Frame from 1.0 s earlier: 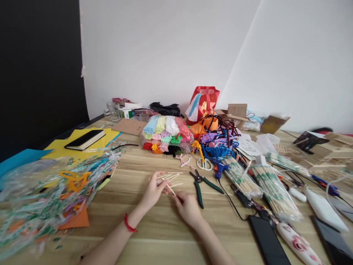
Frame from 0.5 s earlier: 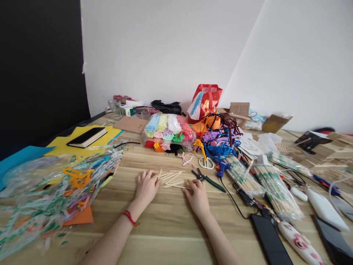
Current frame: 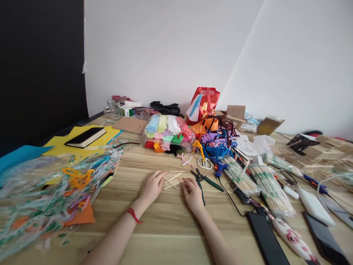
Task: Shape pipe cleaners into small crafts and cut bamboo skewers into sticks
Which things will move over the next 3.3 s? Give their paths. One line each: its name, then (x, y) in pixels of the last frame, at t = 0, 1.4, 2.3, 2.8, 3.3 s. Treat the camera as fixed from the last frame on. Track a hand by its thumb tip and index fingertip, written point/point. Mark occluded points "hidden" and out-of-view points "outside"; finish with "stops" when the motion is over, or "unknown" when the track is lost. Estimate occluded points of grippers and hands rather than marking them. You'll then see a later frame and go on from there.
left hand: (163, 178)/(169, 173) (174, 188)/(177, 184) (171, 185)/(175, 183) (172, 188)/(175, 188) (173, 190)/(175, 191)
right hand: (184, 185)/(181, 180) (183, 179)/(180, 182) (179, 180)/(177, 181) (178, 185)/(178, 188) (179, 189)/(180, 191)

